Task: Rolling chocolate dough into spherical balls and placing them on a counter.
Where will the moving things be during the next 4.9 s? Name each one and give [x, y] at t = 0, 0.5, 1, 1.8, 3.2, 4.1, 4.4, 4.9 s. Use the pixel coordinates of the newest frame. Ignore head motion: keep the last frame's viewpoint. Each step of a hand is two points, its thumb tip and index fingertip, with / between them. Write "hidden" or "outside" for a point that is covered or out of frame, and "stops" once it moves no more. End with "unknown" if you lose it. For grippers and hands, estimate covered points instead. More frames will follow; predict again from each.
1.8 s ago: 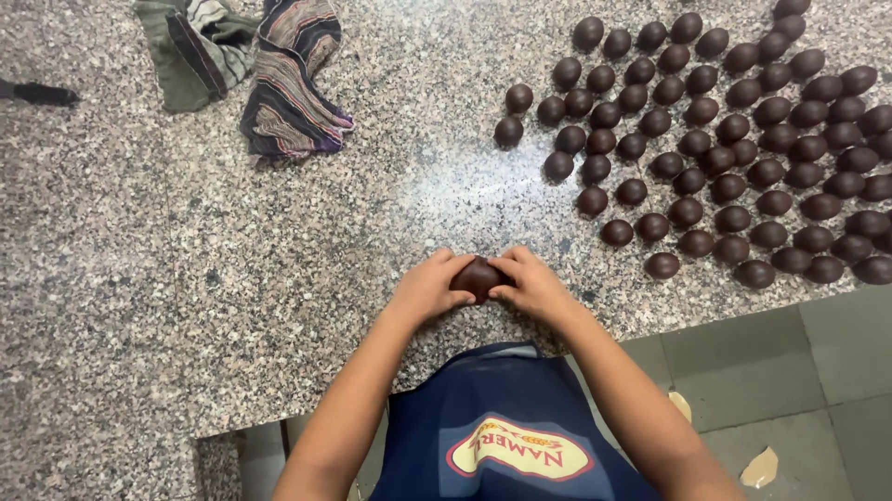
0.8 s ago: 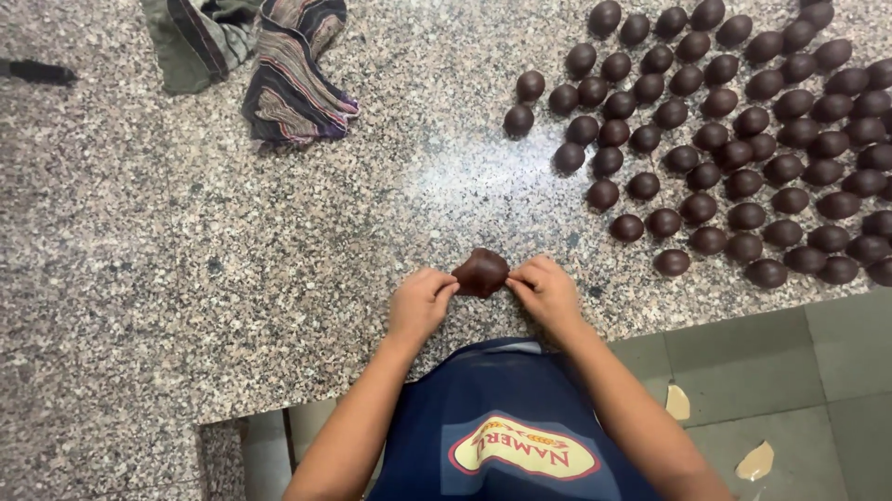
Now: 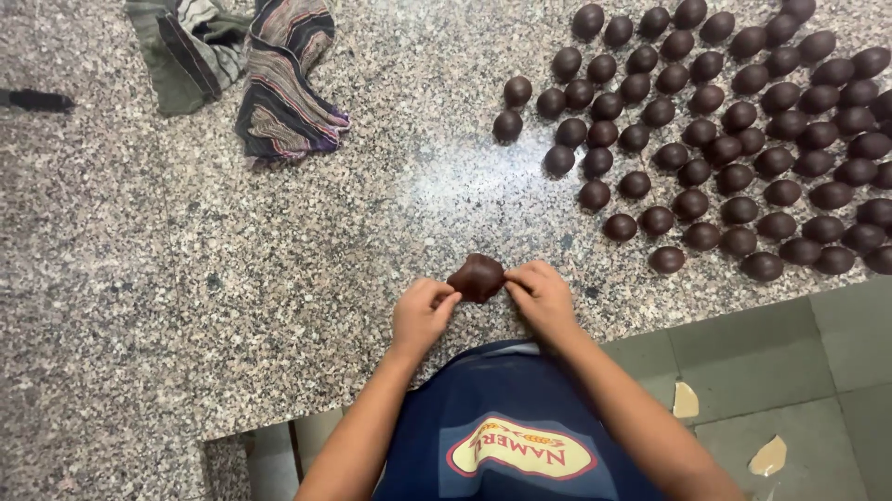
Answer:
piece of dark brown chocolate dough: [478, 278] [475, 277] [479, 279] [473, 275] [452, 292] [462, 270] [465, 263] [492, 268]
left hand: [459, 296]/[450, 294] [473, 304]/[460, 262] [479, 305]/[474, 258] [471, 299]/[446, 252] [380, 277]/[355, 257] [388, 263]/[367, 243] [384, 265]/[361, 245] [382, 271]/[359, 251]
right hand: [509, 284]/[508, 275] [496, 294]/[500, 263] [489, 304]/[489, 262] [489, 304]/[491, 251] [442, 320]/[451, 260] [444, 278]/[445, 254] [470, 264]/[462, 239] [468, 268]/[466, 255]

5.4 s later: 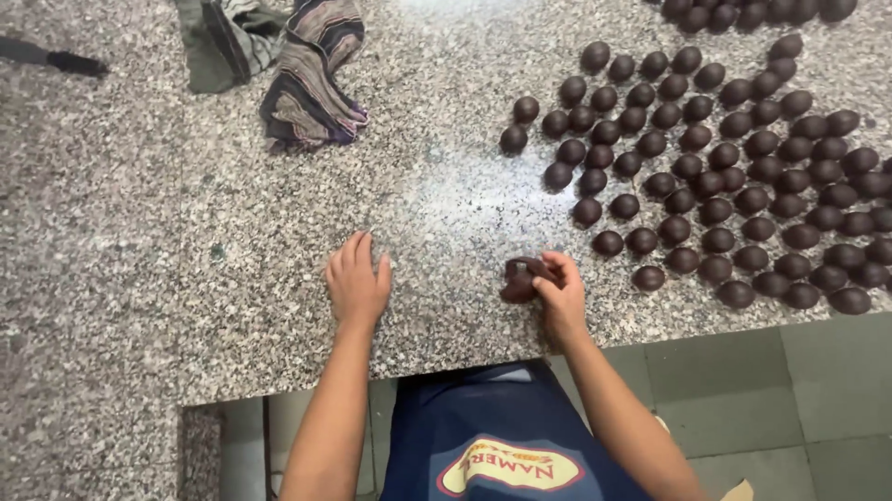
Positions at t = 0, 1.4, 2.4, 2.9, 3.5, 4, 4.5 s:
piece of dark brown chocolate dough: [524, 280] [470, 261] hidden hidden [497, 328] [530, 353] [510, 342]
left hand: [386, 257]/[365, 235] [383, 262]/[369, 248] [484, 278]/[494, 277] [530, 326]/[525, 263] [450, 389]/[439, 212] [539, 463]/[524, 302] [480, 449]/[463, 243]
right hand: [538, 277]/[545, 254] [458, 240]/[449, 228] [502, 303]/[505, 234] [571, 228]/[492, 205] [517, 350]/[524, 236] [597, 367]/[579, 229] [506, 351]/[548, 257]

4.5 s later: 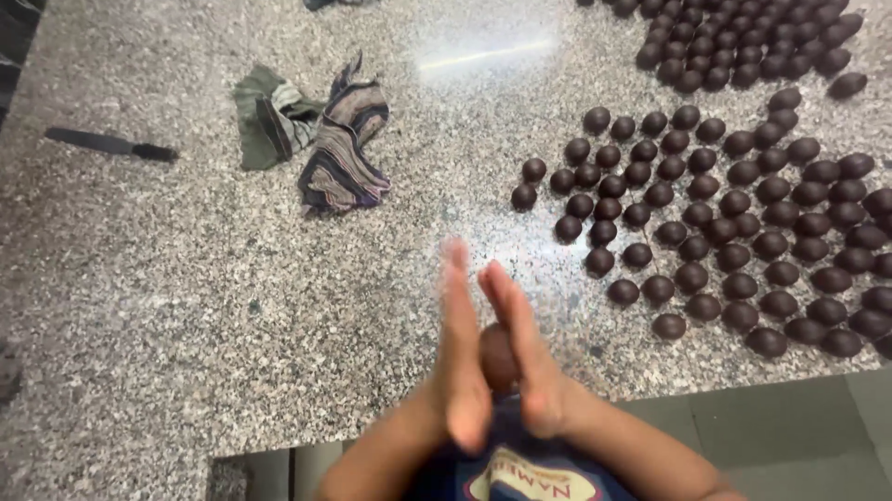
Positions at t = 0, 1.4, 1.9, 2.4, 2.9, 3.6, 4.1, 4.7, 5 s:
piece of dark brown chocolate dough: [499, 356] [504, 317] [482, 312] [482, 312] [482, 312] [491, 324] stops
left hand: [467, 448]/[454, 267] [434, 291]/[416, 261] [417, 303]/[393, 283] stops
right hand: [497, 366]/[531, 280] [498, 330]/[504, 295] [510, 310]/[571, 183] [496, 236]/[539, 102] [479, 221]/[491, 140] [438, 298]/[445, 258] [439, 260]/[449, 222] [453, 283]/[466, 245] [462, 281]/[481, 243]

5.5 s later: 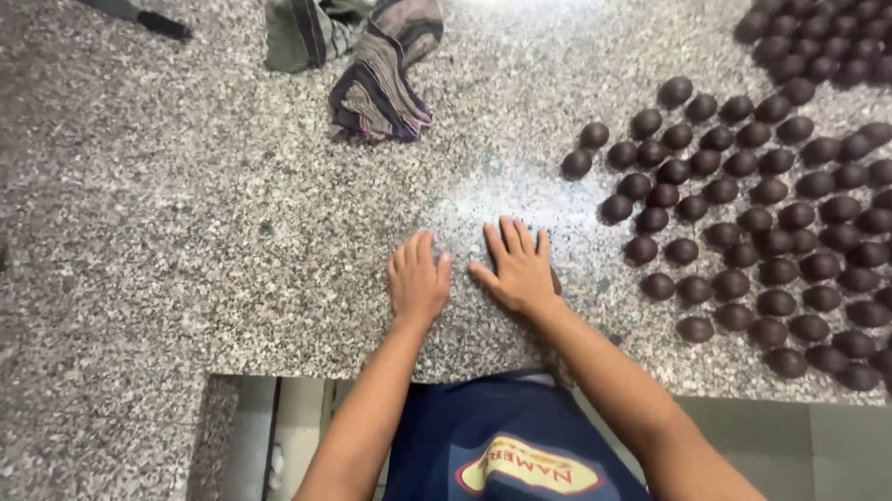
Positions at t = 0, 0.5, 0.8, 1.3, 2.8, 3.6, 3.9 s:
right hand: [471, 269]/[488, 227] [474, 237]/[491, 204] [465, 235]/[479, 200] [488, 198]/[498, 172] [466, 255]/[479, 231] [466, 221]/[484, 187] [498, 207]/[523, 177]

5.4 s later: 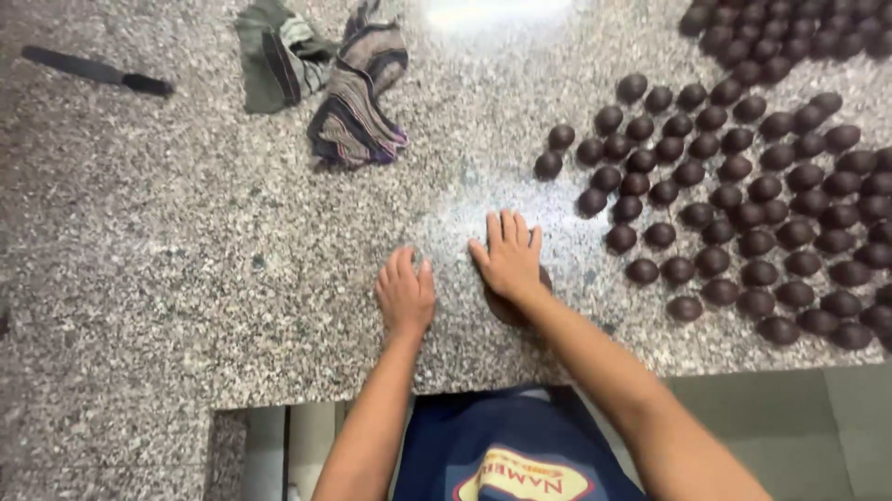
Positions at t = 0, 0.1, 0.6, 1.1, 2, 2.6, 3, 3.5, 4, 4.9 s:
piece of dark brown chocolate dough: [517, 292] [513, 282] [515, 284] [526, 292] [524, 288] [525, 287] [534, 287] [530, 290] [528, 290] [528, 247]
left hand: [426, 259]/[408, 241] [425, 259]/[407, 242] [433, 261]/[416, 244] [515, 274]/[513, 242] [521, 268]/[526, 261] [519, 269]/[526, 265] [525, 281]/[532, 263] [521, 286]/[525, 273] [514, 295]/[520, 282] [514, 249]/[522, 241]
right hand: [467, 242]/[487, 208] [468, 229]/[490, 199] [515, 278]/[526, 244] [526, 282]/[534, 262] [535, 281]/[541, 267] [537, 278]/[538, 266] [539, 290]/[542, 265] [541, 291]/[544, 281] [537, 298]/[537, 285] [550, 262]/[533, 246]

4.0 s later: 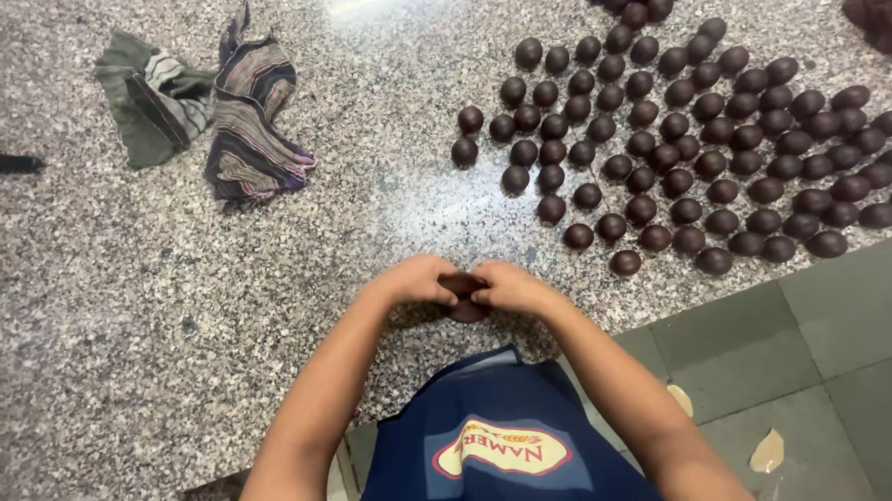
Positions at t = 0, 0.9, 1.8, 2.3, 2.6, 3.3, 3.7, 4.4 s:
piece of dark brown chocolate dough: [464, 295] [448, 258] [458, 270] [457, 273] [456, 272] [459, 281] stops
left hand: [450, 306]/[455, 289] [435, 263]/[443, 251] [448, 273]/[447, 248] [444, 276]/[450, 256] [444, 281]/[454, 257] [431, 268]/[450, 256] [438, 271]/[432, 254] [452, 304]/[439, 261]
right hand: [476, 301]/[473, 287] [474, 266]/[454, 254] [471, 272]/[461, 252] [478, 270]/[468, 257] [478, 270]/[467, 257] [483, 268]/[464, 260] stops

